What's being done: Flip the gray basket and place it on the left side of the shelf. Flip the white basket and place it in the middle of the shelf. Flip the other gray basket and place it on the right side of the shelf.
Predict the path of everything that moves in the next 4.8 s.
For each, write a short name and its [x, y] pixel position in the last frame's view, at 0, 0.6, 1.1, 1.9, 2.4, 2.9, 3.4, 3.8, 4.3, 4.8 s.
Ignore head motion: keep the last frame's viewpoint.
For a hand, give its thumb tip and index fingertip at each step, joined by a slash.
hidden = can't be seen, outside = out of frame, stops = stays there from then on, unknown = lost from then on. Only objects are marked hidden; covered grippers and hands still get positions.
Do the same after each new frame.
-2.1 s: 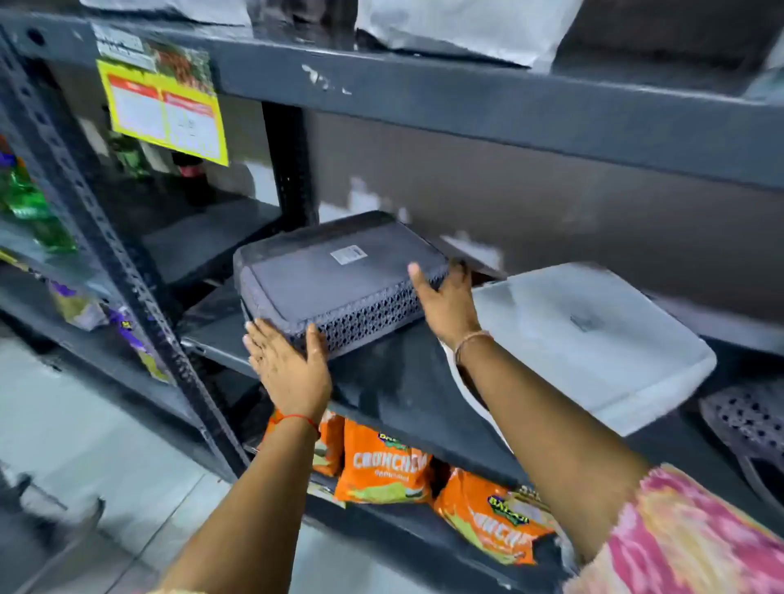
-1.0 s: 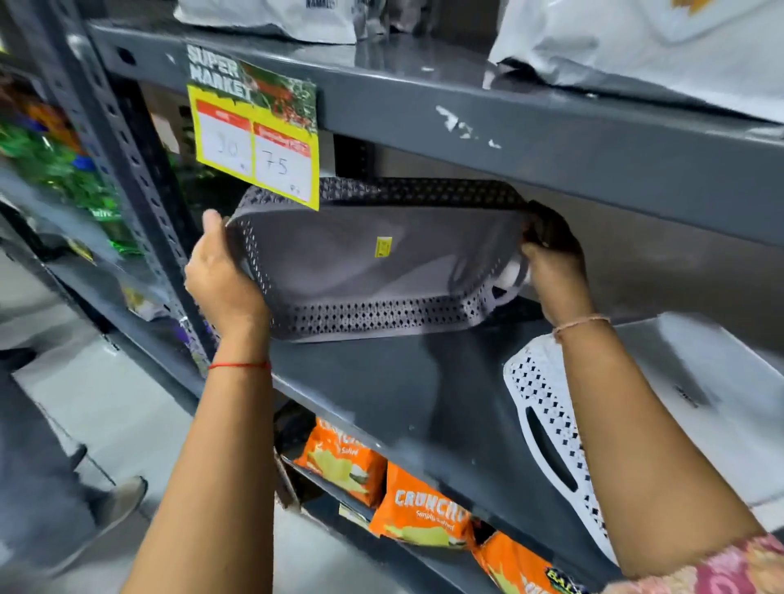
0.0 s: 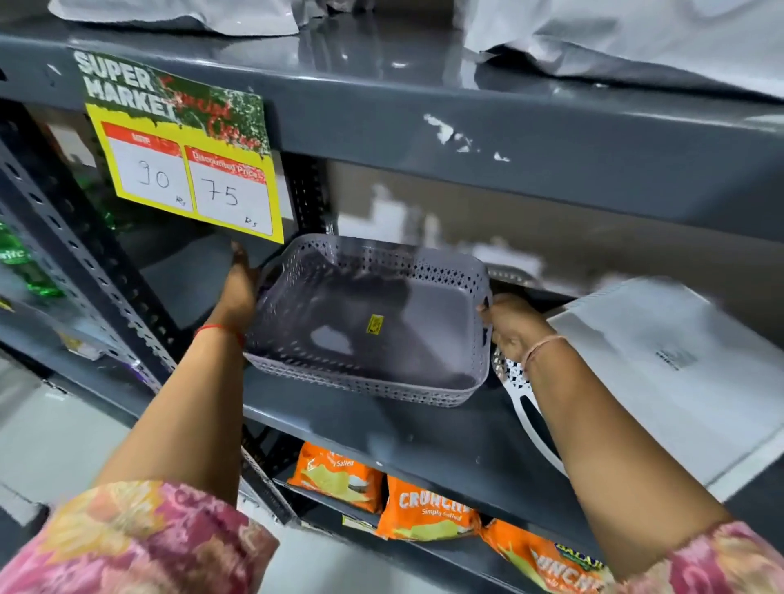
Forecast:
white perforated plastic basket: [655, 386] [652, 396] [625, 386] [733, 323] [688, 309] [662, 390] [654, 395] stops
left hand: [242, 245]/[299, 273] [462, 304]/[421, 268] [623, 467]/[568, 431] [534, 295]/[605, 311] [515, 253]/[576, 253] [557, 263]/[635, 334] [674, 303]/[631, 295] outside outside outside
right hand: [473, 309]/[467, 310] [566, 338]/[568, 315] [757, 350]/[777, 354] outside outside outside outside outside outside outside

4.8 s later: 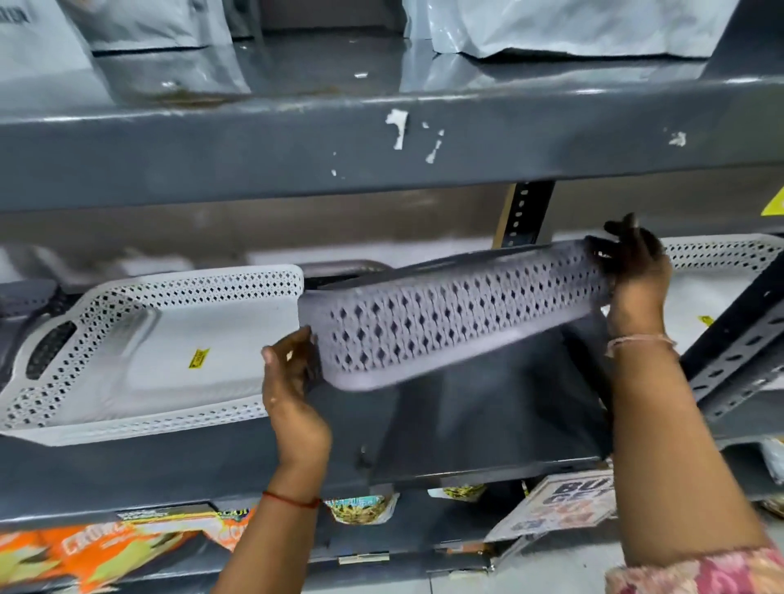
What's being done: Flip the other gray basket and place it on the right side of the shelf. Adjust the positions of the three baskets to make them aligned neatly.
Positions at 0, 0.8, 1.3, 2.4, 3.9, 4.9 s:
gray perforated plastic basket: [18, 316] [18, 316] [18, 316] [18, 316] outside outside
gray perforated plastic basket: [456, 312] [433, 291] [447, 331] [455, 326] [407, 332] [399, 328]
left hand: [277, 345]/[315, 328] [256, 307]/[332, 306] [301, 278]/[360, 289] [285, 307]/[273, 289] [18, 402]/[16, 402] [40, 383]/[39, 372]
right hand: [629, 212]/[610, 229] [573, 284]/[569, 282] [561, 295]/[554, 306] [375, 305]/[403, 279] [297, 362]/[308, 351] [286, 362]/[318, 344]

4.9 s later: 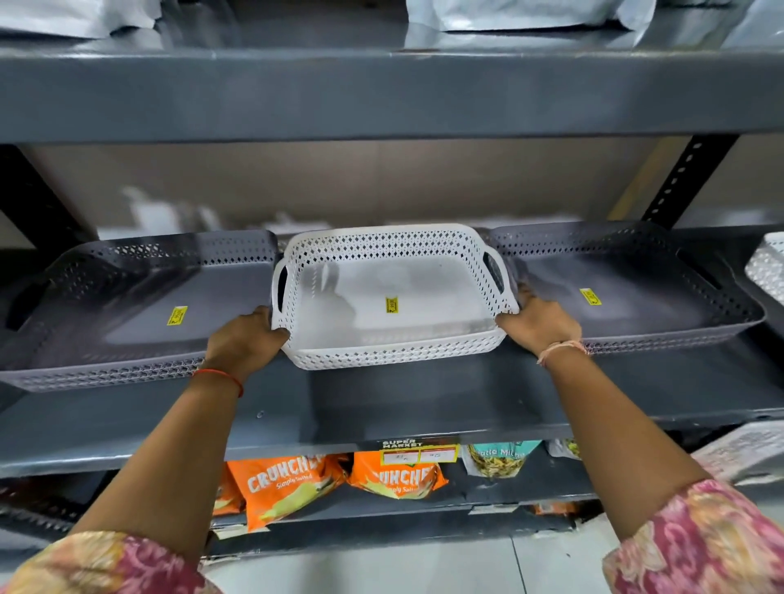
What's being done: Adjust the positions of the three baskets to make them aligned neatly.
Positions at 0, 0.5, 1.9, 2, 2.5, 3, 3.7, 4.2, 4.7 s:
gray perforated plastic basket: [147, 310] [123, 372] [87, 405] [87, 405] [88, 394] [79, 398] [70, 404] [69, 408] [63, 415]
white perforated plastic basket: [392, 296] [405, 335] [405, 351] stops
gray perforated plastic basket: [619, 288] [662, 329] [678, 348] [678, 349] [678, 346] [673, 343] stops
left hand: [283, 328]/[268, 319] [282, 376]/[268, 364] [287, 388]/[253, 376] [286, 387]/[251, 375] [292, 390]/[258, 362] [293, 398]/[259, 365] [295, 396]/[255, 372] [292, 391]/[254, 378] [291, 402]/[260, 377]
right hand: [503, 317]/[517, 303] [527, 357]/[539, 316] [516, 357]/[549, 329] [513, 354]/[549, 329] [509, 350]/[540, 327] [509, 354]/[536, 332] [518, 366]/[538, 342] [520, 370]/[540, 328] [522, 378]/[548, 319]

